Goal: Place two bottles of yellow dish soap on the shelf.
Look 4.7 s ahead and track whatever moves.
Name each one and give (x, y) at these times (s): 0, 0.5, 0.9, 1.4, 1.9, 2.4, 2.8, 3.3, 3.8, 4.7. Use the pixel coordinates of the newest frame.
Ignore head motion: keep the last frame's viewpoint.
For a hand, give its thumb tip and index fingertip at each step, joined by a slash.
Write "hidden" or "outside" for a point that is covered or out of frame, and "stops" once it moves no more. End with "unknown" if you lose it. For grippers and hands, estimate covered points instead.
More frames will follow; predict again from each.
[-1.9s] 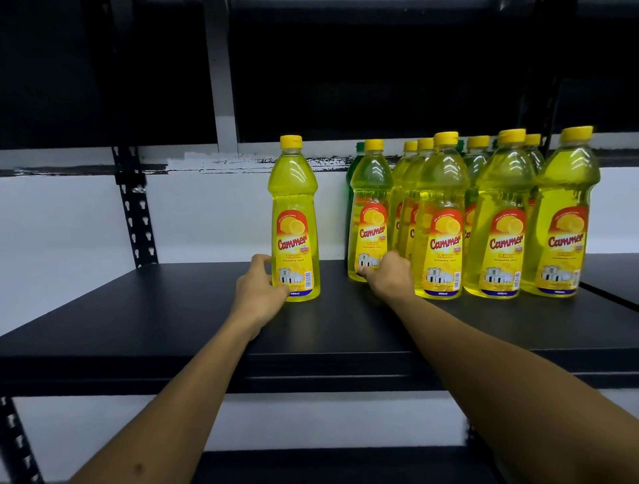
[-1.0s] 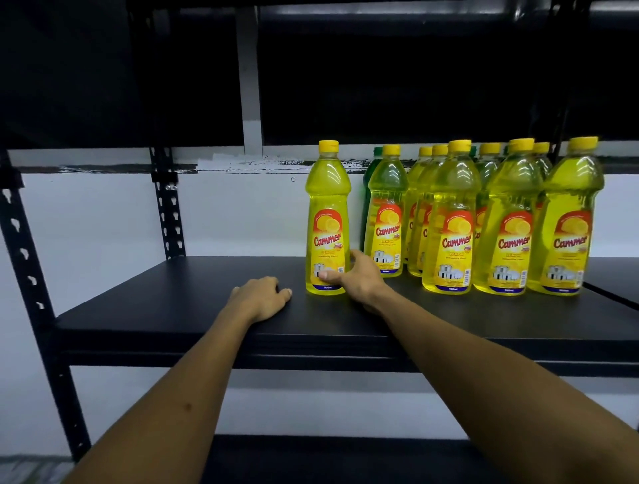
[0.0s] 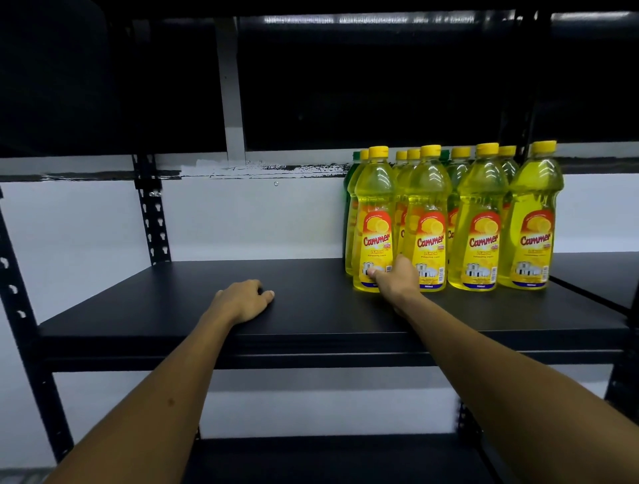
yellow dish soap bottle: (375, 222) (375, 221) (373, 221) (374, 222) (374, 220) (359, 222) (324, 223) (240, 225) (206, 226) (203, 226)
left hand: (272, 289)/(261, 291) (272, 289)/(260, 291) (271, 290)/(260, 290) (276, 288)/(274, 282) (299, 292)/(284, 292) (292, 293)/(281, 291) (249, 294)/(238, 291) (190, 297)/(178, 294) (183, 302)/(170, 298) (220, 278)/(194, 274)
right hand: (369, 268)/(385, 265) (369, 268)/(384, 265) (368, 268)/(383, 264) (368, 268)/(384, 263) (365, 268)/(384, 257) (359, 274)/(380, 251) (325, 276)/(344, 251) (241, 277)/(260, 254) (251, 285)/(248, 263) (260, 285)/(261, 286)

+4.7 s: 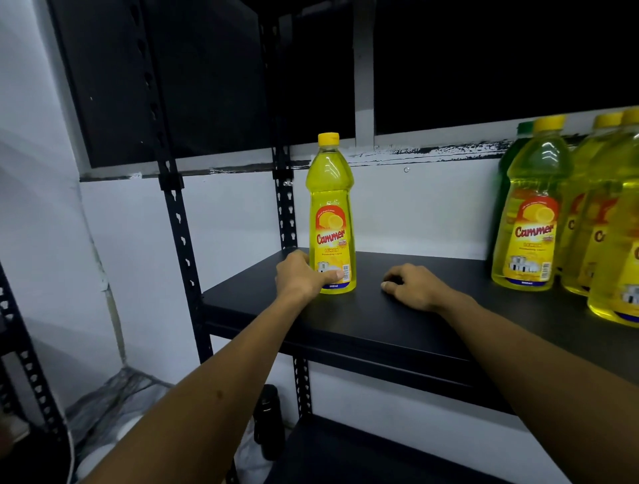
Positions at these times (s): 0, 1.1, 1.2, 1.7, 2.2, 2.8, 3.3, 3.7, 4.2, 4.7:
yellow dish soap bottle: (330, 216) (292, 205) stops
left hand: (344, 271)/(319, 264) (298, 246)/(285, 243) (296, 244)/(286, 241) (297, 241)/(286, 238) (295, 240)/(285, 237) (295, 241)/(285, 236) (286, 260)/(281, 256) (357, 277)/(346, 284) (414, 286)/(400, 288) (415, 286)/(399, 286)
right hand: (384, 283)/(384, 283) (345, 258)/(354, 264) (344, 257)/(353, 262) (344, 257)/(352, 263) (344, 257)/(351, 263) (344, 257)/(350, 263) (355, 269)/(360, 272) (428, 291)/(432, 283) (517, 274)/(545, 261) (501, 266)/(536, 258)

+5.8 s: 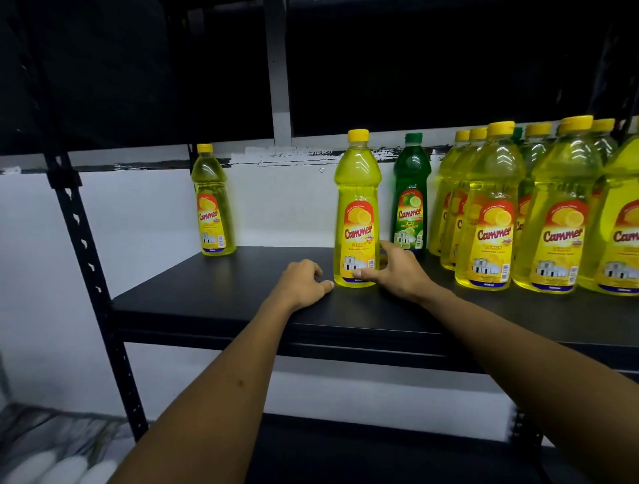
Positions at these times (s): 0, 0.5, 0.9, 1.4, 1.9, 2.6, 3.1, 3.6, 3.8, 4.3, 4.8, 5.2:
yellow dish soap bottle: (356, 211) (357, 210) (357, 211) (344, 211) (261, 212) (190, 210) (192, 208) stops
left hand: (333, 282)/(319, 275) (342, 280)/(321, 254) (382, 261)/(339, 241) (364, 259)/(334, 253) (279, 259)/(248, 247) (207, 251)/(188, 243) (207, 248)/(189, 241) (207, 246)/(190, 241) (208, 244)/(190, 241) (208, 245)/(190, 241) (208, 245)/(190, 241) (197, 260)/(178, 254)
right hand: (352, 272)/(365, 249) (386, 271)/(400, 253) (386, 274)/(397, 274) (384, 275)/(394, 276) (325, 273)/(335, 279) (278, 264)/(288, 269) (276, 260)/(284, 264) (276, 259)/(285, 265) (276, 260)/(284, 264) (276, 260)/(284, 266) (276, 260)/(284, 265) (280, 265)/(287, 268)

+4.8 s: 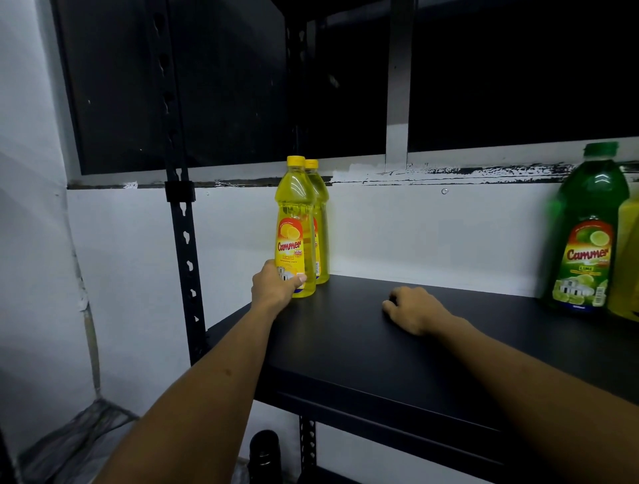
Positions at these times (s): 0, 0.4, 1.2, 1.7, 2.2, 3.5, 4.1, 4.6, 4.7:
yellow dish soap bottle: outside outside outside outside outside (501, 249) (480, 248) stops
left hand: (305, 273)/(285, 266) (293, 290)/(273, 280) (395, 326)/(379, 332) (552, 350)/(527, 351) (558, 351)/(524, 334) (437, 342)/(398, 330) (440, 340)/(402, 342) (485, 358)/(420, 302) (510, 350)/(428, 294)
right hand: (384, 300)/(391, 306) (393, 307)/(398, 311) (516, 364)/(514, 372) outside outside (494, 339)/(540, 313) (523, 350)/(529, 317) (515, 355)/(518, 351) (516, 354)/(518, 350)

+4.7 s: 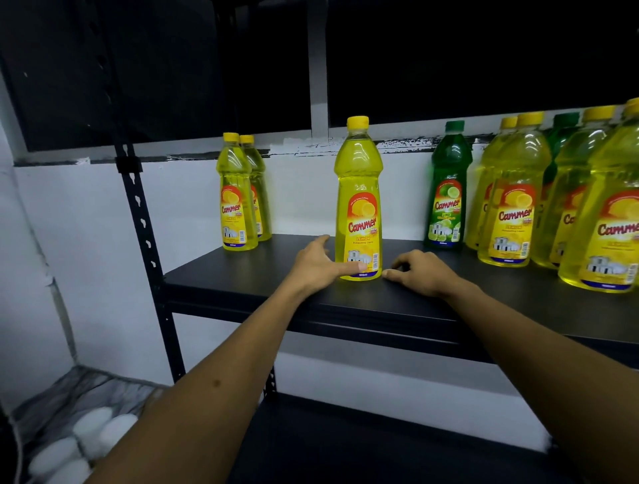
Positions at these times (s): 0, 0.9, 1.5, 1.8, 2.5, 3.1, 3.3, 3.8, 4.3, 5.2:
yellow dish soap bottle: (358, 201) (355, 202) (286, 201) (236, 201) (208, 199) (210, 199) stops
left hand: (366, 265)/(328, 236) (369, 251)/(344, 243) (297, 248)/(281, 238) (249, 243)/(225, 235) (237, 239)/(200, 234) (233, 242)/(207, 241) (234, 242)/(208, 238) (235, 241)/(207, 237) (233, 255)/(202, 246) (322, 264)/(314, 270)
right hand: (381, 271)/(390, 272) (382, 271)/(391, 271) (361, 265)/(370, 269) (320, 259)/(327, 262) (307, 251)/(316, 255) (310, 252)/(317, 257) (310, 252)/(317, 256) (309, 253)/(318, 256) (312, 257)/(319, 261) (419, 274)/(425, 280)

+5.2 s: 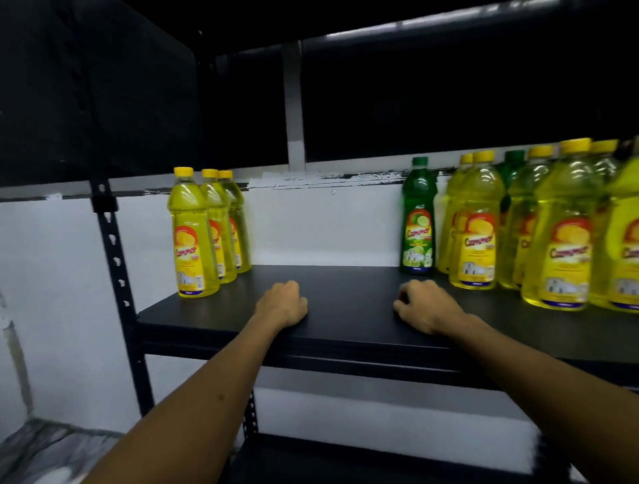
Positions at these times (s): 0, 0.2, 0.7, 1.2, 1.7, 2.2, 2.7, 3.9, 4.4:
yellow dish soap bottle: (564, 228) (564, 228) (564, 227) (555, 227) (480, 232) (386, 233) (384, 232) (372, 233) (367, 232)
left hand: (301, 295)/(293, 301) (351, 293)/(340, 300) (407, 294)/(398, 297) (407, 294)/(398, 298) (393, 299)/(386, 296) (349, 300)/(340, 304) (346, 300)/(336, 307) (380, 297)/(357, 274) (384, 293)/(358, 279)
right hand: (394, 301)/(401, 306) (453, 300)/(460, 305) (536, 269)/(593, 263) (526, 276)/(575, 268) (462, 284)/(499, 273) (370, 286)/(406, 270) (416, 298)/(431, 283) (414, 299)/(424, 300) (414, 298)/(425, 302)

